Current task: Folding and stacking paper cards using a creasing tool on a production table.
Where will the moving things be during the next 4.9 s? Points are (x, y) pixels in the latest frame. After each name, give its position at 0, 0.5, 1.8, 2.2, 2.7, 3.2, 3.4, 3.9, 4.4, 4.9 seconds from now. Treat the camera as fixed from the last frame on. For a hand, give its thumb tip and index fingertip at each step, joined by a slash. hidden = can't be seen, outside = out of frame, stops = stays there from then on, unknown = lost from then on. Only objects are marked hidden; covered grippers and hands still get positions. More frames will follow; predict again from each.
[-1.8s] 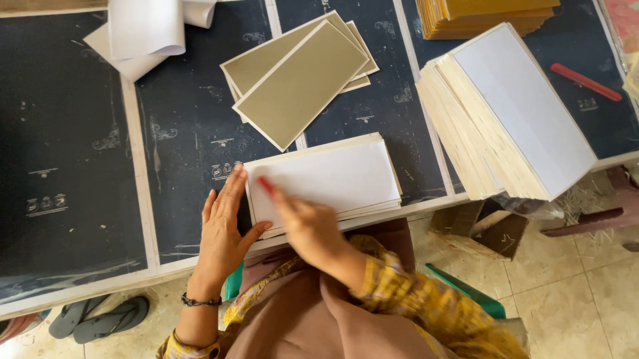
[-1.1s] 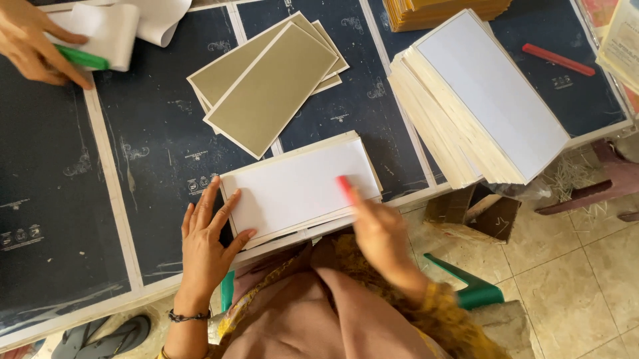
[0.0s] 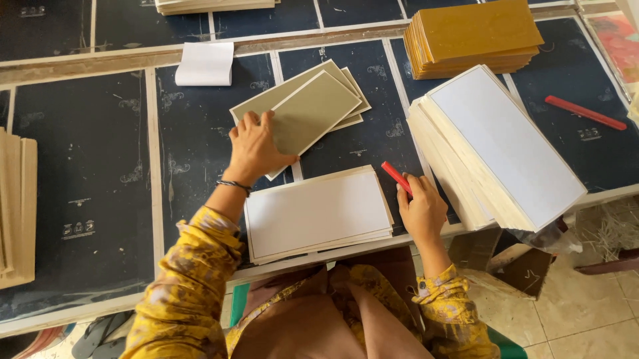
red creasing tool: (399, 181) (412, 187) (356, 215) (353, 194) (343, 205) (405, 211) (417, 210) (417, 219) (414, 217) (410, 217)
olive card with white border: (305, 118) (313, 211) (236, 242) (236, 242) (236, 242) (236, 242) (236, 242) hidden hidden hidden
white paper sheet: (205, 64) (205, 64) (275, 209) (371, 246) (361, 256) (317, 205) (324, 206) (329, 214) (320, 217) (314, 219)
left hand: (299, 165)/(271, 114) (280, 261)/(287, 190) (269, 216)/(256, 197) (309, 293)/(332, 271) (307, 250)/(302, 246) (248, 233)/(247, 240) (249, 237)/(250, 243) (254, 243)/(254, 244) stops
right hand: (398, 186)/(404, 178) (401, 192)/(401, 204) (334, 223)/(335, 214) (334, 230)/(339, 231) (343, 233)/(347, 232) (387, 211)/(391, 209) (401, 213)/(404, 214) (401, 223)/(403, 224) (393, 224)/(400, 221) (389, 225)/(394, 226)

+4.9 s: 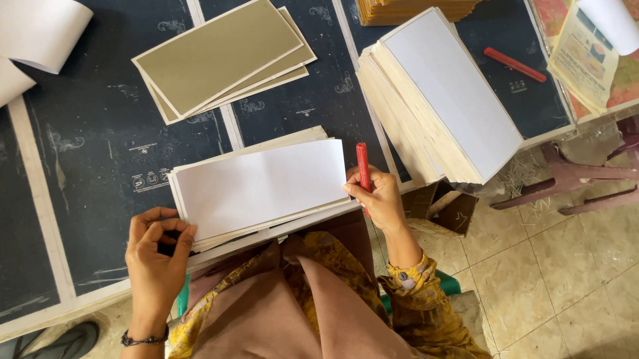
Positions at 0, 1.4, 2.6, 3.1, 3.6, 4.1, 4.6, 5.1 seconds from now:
red creasing tool: (364, 177) (354, 169) (326, 140) (294, 177) (288, 180) (328, 144) (334, 143) (329, 149)
white paper sheet: (263, 188) (277, 183) (270, 184) stops
left hand: (190, 228)/(189, 229) (241, 217)/(208, 174) (219, 234)/(190, 181) (215, 236)/(198, 188) (277, 204)/(261, 159) (291, 213)/(269, 158) (281, 207)/(267, 158) (284, 210)/(264, 157)
right hand: (344, 187)/(349, 188) (361, 182)/(359, 169) (326, 152)/(326, 133) (303, 197)/(287, 163) (306, 206)/(294, 181) (339, 152)/(324, 140) (343, 148)/(327, 138) (335, 154)/(320, 144)

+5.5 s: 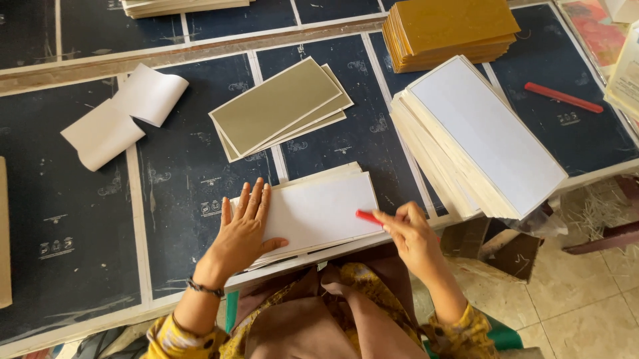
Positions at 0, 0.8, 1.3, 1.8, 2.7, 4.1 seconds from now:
red creasing tool: (374, 219) (386, 180) (395, 220) (371, 200) (401, 197) (399, 208)
olive card with white border: (276, 106) (278, 103) (306, 227) (284, 226) (208, 255) (208, 255)
white paper sheet: (102, 135) (102, 135) (102, 135) (102, 135) (115, 168) (304, 211)
left hand: (293, 243)/(270, 189) (222, 145)/(224, 140) (276, 279)/(254, 242) (265, 248)/(235, 217) (124, 179)/(108, 171) (233, 244)/(230, 247)
right hand: (386, 227)/(373, 214) (378, 183)/(388, 179) (381, 257)/(389, 202) (375, 236)/(382, 216) (383, 198)/(383, 200) (378, 214)/(383, 211)

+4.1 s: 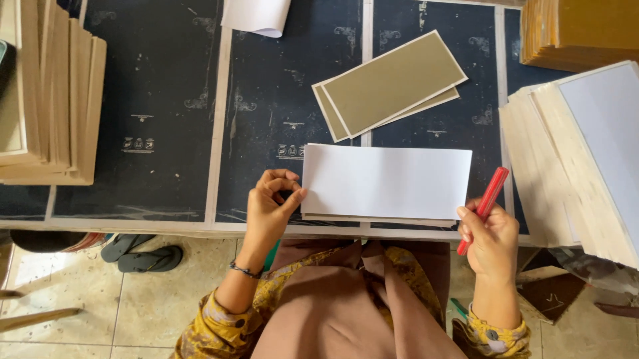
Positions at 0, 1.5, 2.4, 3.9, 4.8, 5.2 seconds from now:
red creasing tool: (483, 209) (478, 211) (399, 180) (343, 198) (438, 199) (469, 164)
olive card with white border: (394, 83) (394, 83) (394, 83) (394, 83) (394, 83) (407, 82)
white paper sheet: (385, 182) (392, 185) (403, 194) stops
left hand: (304, 193)/(300, 194) (304, 199)/(285, 190) (317, 207)/(315, 164) (324, 212)/(302, 156) (315, 174)/(304, 148) (359, 141)/(348, 76)
right hand: (456, 208)/(463, 207) (446, 211)/(465, 208) (403, 201)/(396, 167) (349, 222)/(348, 192) (452, 211)/(439, 194) (473, 177)/(473, 160)

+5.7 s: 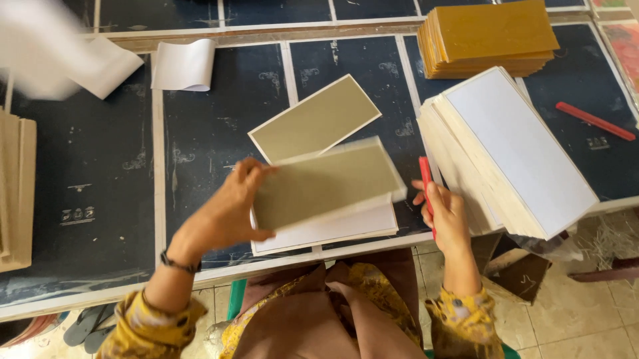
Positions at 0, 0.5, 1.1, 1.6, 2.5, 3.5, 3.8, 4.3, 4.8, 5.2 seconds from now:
red creasing tool: (428, 191) (402, 206) (420, 207) (371, 215) (417, 208) (404, 197) (402, 198) (403, 197) (410, 201) (317, 212)
olive card with white border: (327, 184) (298, 203) (298, 203) (298, 203) hidden hidden hidden hidden hidden hidden
white paper sheet: (183, 66) (183, 66) (234, 79) (337, 217) (326, 203) (313, 207) (312, 208) (314, 208) (322, 206) (321, 209)
left hand: (268, 243)/(273, 169) (235, 113)/(220, 99) (206, 105)/(211, 104) (311, 245)/(325, 237) (256, 234)/(253, 234) (250, 236)/(250, 237) (251, 237)/(249, 237) (293, 227)/(290, 219) (306, 221)/(282, 181) (266, 241)/(257, 197)
right hand: (431, 182)/(415, 183) (390, 214)/(394, 209) (401, 206)/(398, 200) (351, 214)/(357, 216) (394, 208)/(401, 207) (387, 212)/(393, 211) (387, 212)/(393, 213) (385, 214)/(395, 204) (391, 221)/(402, 208) (326, 228)/(313, 203)

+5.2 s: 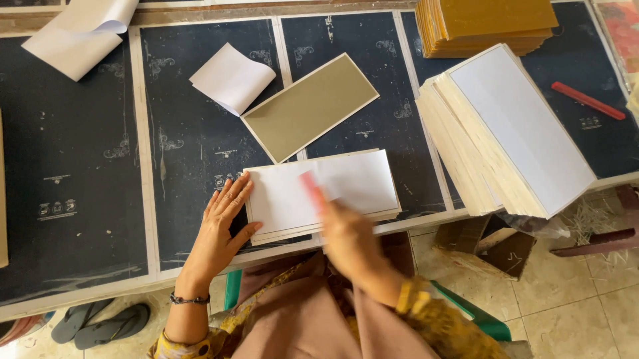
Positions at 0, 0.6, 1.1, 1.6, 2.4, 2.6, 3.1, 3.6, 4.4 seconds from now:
red creasing tool: (316, 195) (297, 187) (360, 158) (382, 167) (381, 173) (377, 145) (370, 84) (421, 124) (420, 195)
olive card with white border: (310, 109) (310, 109) (310, 109) (310, 109) (310, 109) (310, 109) (310, 110) (331, 123) (328, 196)
left hand: (264, 228)/(254, 182) (264, 228)/(252, 183) (264, 226)/(252, 183) (264, 228)/(253, 184) (258, 224)/(253, 180) (260, 223)/(253, 182) (277, 177)/(266, 156) (221, 167)/(229, 144) (102, 63)/(90, 18)
right hand: (326, 212)/(312, 186) (303, 208)/(294, 177) (362, 174)/(363, 157) (378, 187)/(385, 165) (395, 184)/(386, 163) (387, 155)/(379, 137) (363, 105)/(374, 95) (405, 122)/(409, 112) (402, 190)/(401, 185)

